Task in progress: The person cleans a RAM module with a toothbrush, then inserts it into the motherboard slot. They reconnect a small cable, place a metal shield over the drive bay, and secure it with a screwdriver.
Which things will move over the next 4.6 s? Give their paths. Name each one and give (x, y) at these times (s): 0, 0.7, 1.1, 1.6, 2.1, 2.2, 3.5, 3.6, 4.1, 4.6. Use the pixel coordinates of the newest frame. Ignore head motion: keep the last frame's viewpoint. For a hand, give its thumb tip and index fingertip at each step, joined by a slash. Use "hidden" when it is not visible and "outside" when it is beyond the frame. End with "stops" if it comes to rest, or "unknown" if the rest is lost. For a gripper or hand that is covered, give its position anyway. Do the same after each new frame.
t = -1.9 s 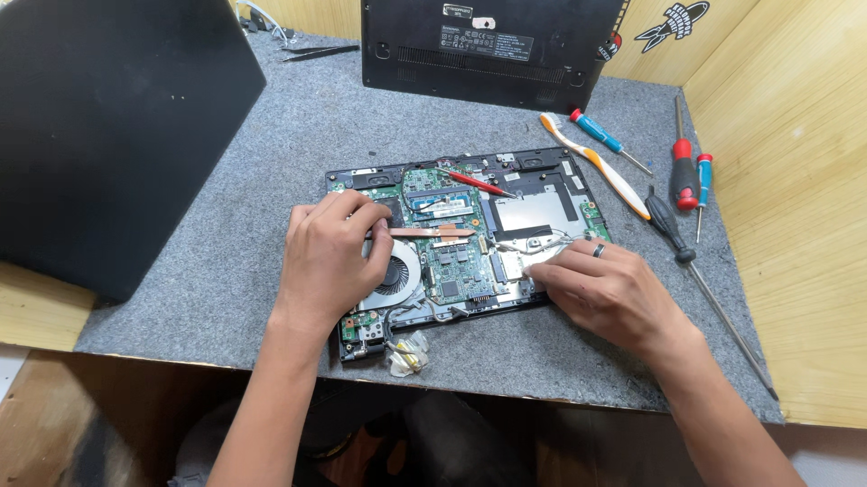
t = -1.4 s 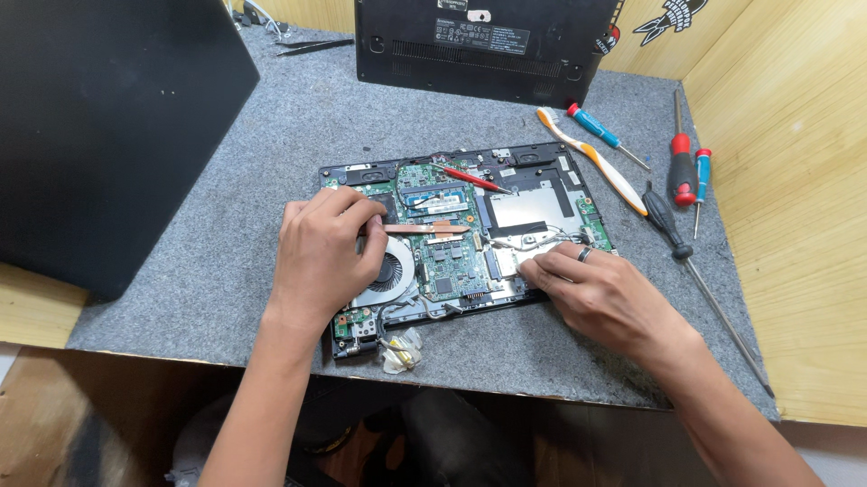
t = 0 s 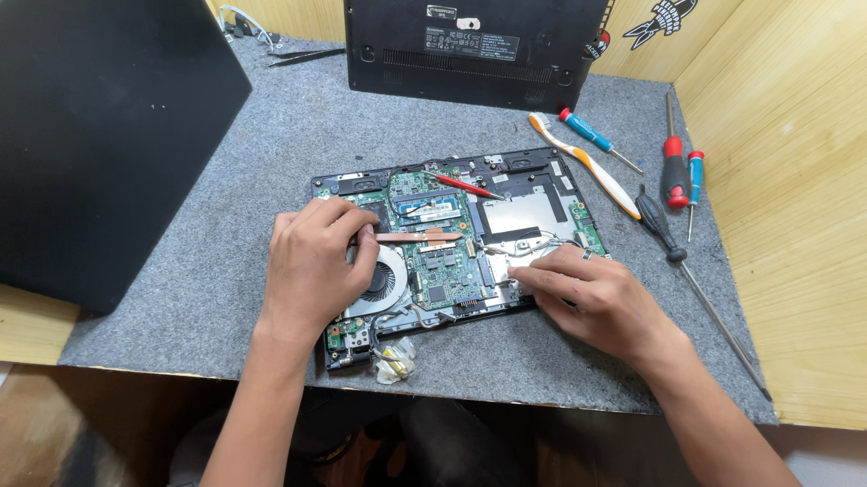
left hand: (364, 231)/(378, 226) (533, 339)/(574, 284) (545, 347)/(587, 295) (534, 344)/(584, 295) (465, 302)/(467, 264) (472, 310)/(477, 270) (471, 315)/(472, 276) stops
right hand: (537, 281)/(512, 280) (541, 290)/(517, 277) (536, 289)/(519, 273) (535, 291)/(515, 273) (535, 283)/(514, 262) (535, 284)/(514, 273) stops

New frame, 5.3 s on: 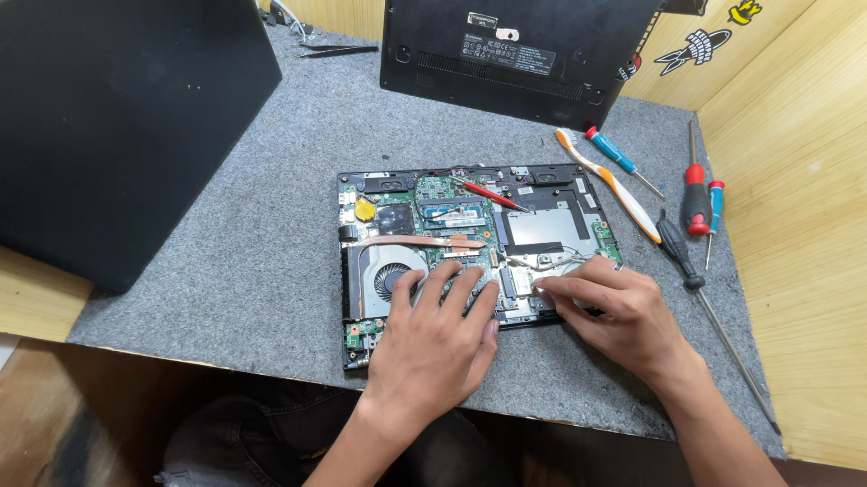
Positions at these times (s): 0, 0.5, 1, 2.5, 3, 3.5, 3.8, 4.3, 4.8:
right hand: (549, 297)/(541, 284) (552, 296)/(541, 283) (551, 297)/(540, 285) (552, 299)/(544, 292) (550, 294)/(546, 283) (537, 262)/(520, 245) (548, 261)/(530, 249) (559, 287)/(546, 280) (559, 297)/(543, 288)

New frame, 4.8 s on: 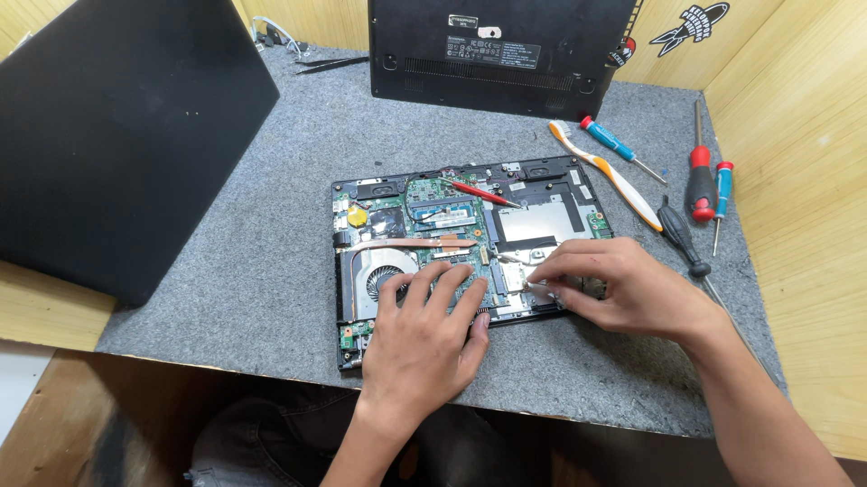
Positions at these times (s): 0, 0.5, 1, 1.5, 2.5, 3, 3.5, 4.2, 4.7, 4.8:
thin black and white cable: (530, 261) (533, 262) (535, 259) (536, 260) (562, 249) (610, 264) (590, 258) (604, 274) (603, 275) (598, 277)
left hand: (484, 317)/(484, 283) (483, 316)/(483, 283) (484, 318)/(482, 282) (484, 319)/(484, 283) (538, 271)/(538, 250) (606, 257)/(586, 265) (564, 270)/(569, 267) (591, 266)/(587, 262) (587, 269)/(587, 271) (586, 273)/(583, 274)
right hand: (546, 292)/(529, 283) (551, 292)/(526, 287) (557, 299)/(528, 287) (561, 277)/(547, 261) (604, 245)/(599, 239) (623, 276)/(639, 280) (598, 311)/(612, 301) (601, 306)/(607, 276) (601, 303)/(607, 289) (602, 303)/(605, 280)

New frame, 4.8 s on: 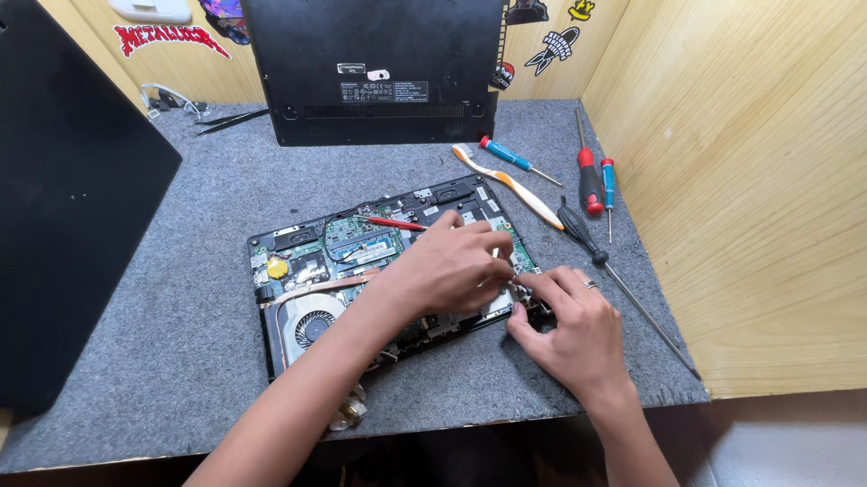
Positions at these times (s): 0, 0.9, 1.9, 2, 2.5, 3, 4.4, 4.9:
thin black and white cable: (512, 284) (507, 275) (505, 282) (505, 283) (506, 282) (504, 281) (462, 274) (492, 259)
left hand: (501, 283)/(500, 284) (498, 291)/(492, 283) (494, 291)/(496, 279) (495, 287)/(497, 274) (495, 272)/(495, 274) (494, 277)/(495, 279) (442, 203)/(455, 189) (484, 259)/(493, 252)
right hand: (519, 308)/(516, 286) (520, 300)/(521, 285) (515, 299)/(510, 292) (512, 301)/(509, 293) (505, 305)/(506, 297) (507, 305)/(504, 299) (512, 322)/(514, 287) (513, 278)/(507, 270)

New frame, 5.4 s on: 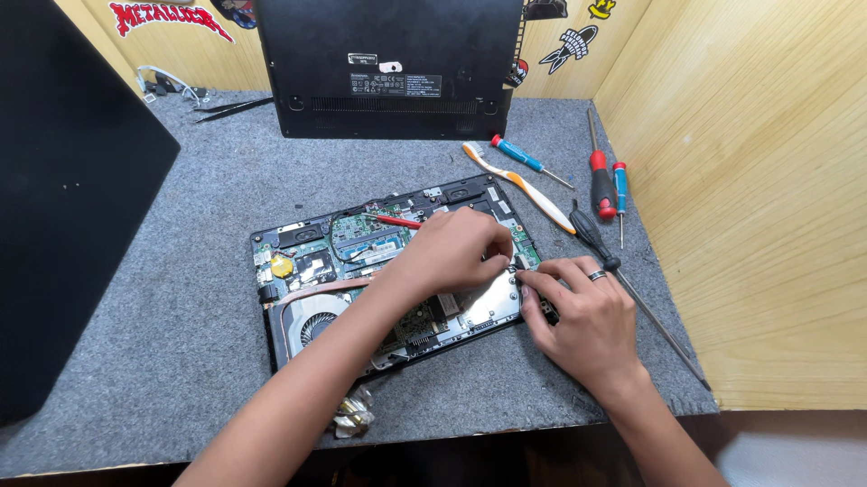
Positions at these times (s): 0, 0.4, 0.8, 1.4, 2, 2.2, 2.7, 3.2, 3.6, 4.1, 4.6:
left hand: (503, 260)/(503, 262) (500, 260)/(500, 264) (495, 260)/(499, 262) (497, 272)/(508, 273) (502, 267)/(505, 270) (506, 264)/(508, 258) (511, 264)/(505, 264) (512, 260)/(503, 261) (507, 266)/(508, 270) (503, 282)/(497, 281) (486, 273)/(493, 273)
right hand: (528, 285)/(521, 280) (531, 286)/(522, 278) (534, 285)/(524, 280) (536, 286)/(520, 280) (536, 289)/(524, 279) (537, 289)/(522, 277) (537, 289)/(524, 280) (535, 293)/(527, 281) (524, 302)/(526, 277) (506, 309)/(525, 274) (481, 322)/(515, 264)

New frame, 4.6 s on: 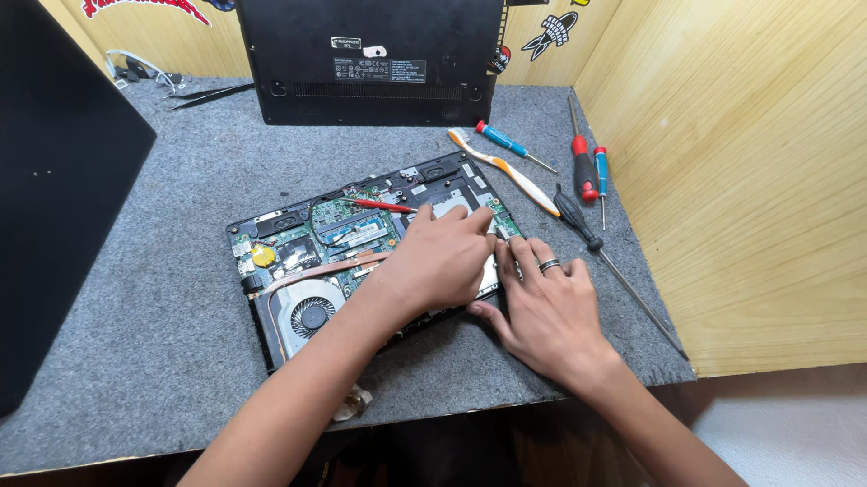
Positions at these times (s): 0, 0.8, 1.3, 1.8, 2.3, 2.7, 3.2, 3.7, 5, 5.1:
small teal screwdriver with red cap: (509, 143) (509, 143) (509, 143) (506, 143) (573, 262) (549, 269) stops
left hand: (475, 255)/(482, 256) (459, 239)/(476, 247) (456, 233)/(474, 236) (455, 236)/(478, 237) (464, 247)/(482, 248) (466, 247)/(482, 251) (467, 245)/(483, 244) (487, 233)/(484, 235) stops
right hand: (471, 304)/(502, 247) (613, 179)/(611, 163) (600, 201)/(598, 165) (528, 158)/(523, 145) (526, 248)/(543, 247) (512, 253)/(526, 256) (512, 251)/(527, 254) stops

